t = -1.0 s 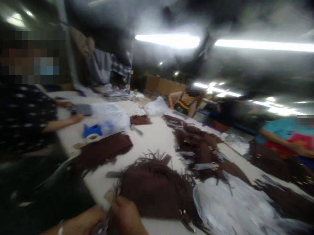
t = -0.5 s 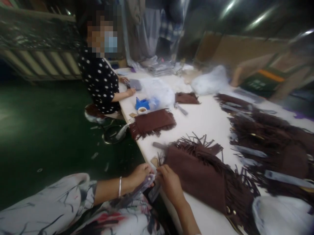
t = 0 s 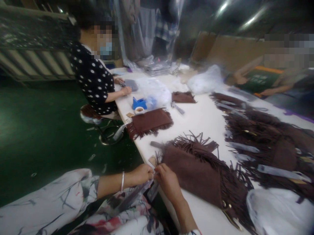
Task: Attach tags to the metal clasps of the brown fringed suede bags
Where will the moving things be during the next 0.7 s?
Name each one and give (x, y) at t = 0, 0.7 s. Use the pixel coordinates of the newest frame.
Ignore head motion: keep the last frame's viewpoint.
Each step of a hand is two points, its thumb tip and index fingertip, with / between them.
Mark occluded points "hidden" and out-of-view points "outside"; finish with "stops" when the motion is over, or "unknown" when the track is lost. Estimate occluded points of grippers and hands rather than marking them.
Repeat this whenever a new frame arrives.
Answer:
right hand: (159, 176)/(155, 172) (163, 173)/(160, 163)

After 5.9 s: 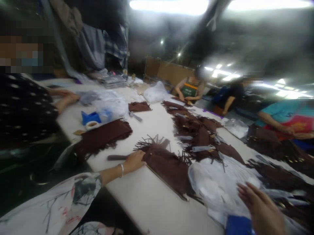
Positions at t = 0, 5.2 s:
right hand: (244, 185)/(241, 182) outside

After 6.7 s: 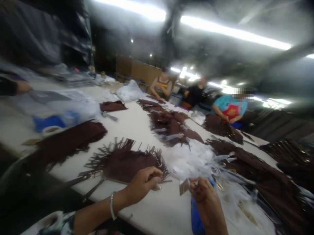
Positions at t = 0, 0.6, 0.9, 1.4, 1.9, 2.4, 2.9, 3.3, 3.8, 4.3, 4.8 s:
brown fringed suede bag: (129, 166) (129, 166) (129, 166) (133, 168) (136, 166) (129, 170) (126, 170) (124, 169) (123, 167) (121, 167) (120, 166)
brown paper hang tag: (184, 187) (146, 178) (133, 178) (118, 189) (111, 183) (103, 189) (96, 189) (93, 190) hidden hidden hidden
left hand: (160, 180)/(162, 179) (147, 169)/(149, 167) (133, 168)/(133, 172) (89, 187)/(90, 190) (83, 180)/(84, 177) (85, 187)/(86, 183) (83, 186)/(84, 188) (80, 191)/(81, 192) (81, 192)/(81, 195) (83, 188)/(83, 193) (85, 188)/(84, 193)
right hand: (200, 180)/(198, 181) (150, 167)/(150, 170) (137, 169)/(139, 174) (116, 180)/(119, 183) (108, 170)/(112, 173) (101, 176)/(103, 181) (97, 177)/(98, 182) (95, 179)/(96, 184) (94, 181)/(93, 186) (92, 183)/(90, 188) (93, 184)/(89, 190)

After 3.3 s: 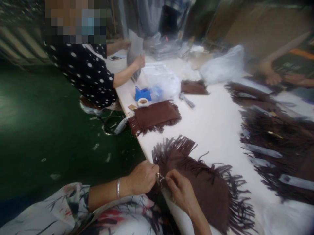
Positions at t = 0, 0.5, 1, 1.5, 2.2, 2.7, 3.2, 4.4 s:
left hand: (155, 176)/(155, 178) (156, 179)/(155, 180) (157, 175)/(155, 176) (158, 174)/(156, 177) (155, 162)/(155, 165) (156, 160)/(156, 156) (160, 170)/(159, 172) (158, 180)/(162, 175)
right hand: (170, 178)/(169, 184) (168, 178)/(166, 182) (165, 177)/(162, 180) (165, 178)/(161, 180) (164, 172)/(160, 171) (163, 170)/(162, 172) (165, 170)/(163, 172) (159, 179)/(153, 172)

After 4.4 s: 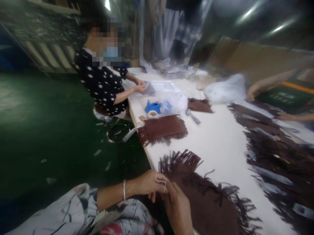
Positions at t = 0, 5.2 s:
brown fringed suede bag: (204, 199) (245, 226)
left hand: (167, 192)/(169, 187) (193, 211)/(192, 205)

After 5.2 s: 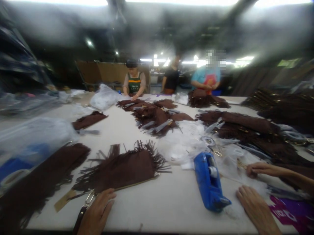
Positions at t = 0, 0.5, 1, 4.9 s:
left hand: (112, 201)/(115, 196) (112, 202)/(115, 197) (116, 197)/(120, 187) (111, 202)/(119, 194)

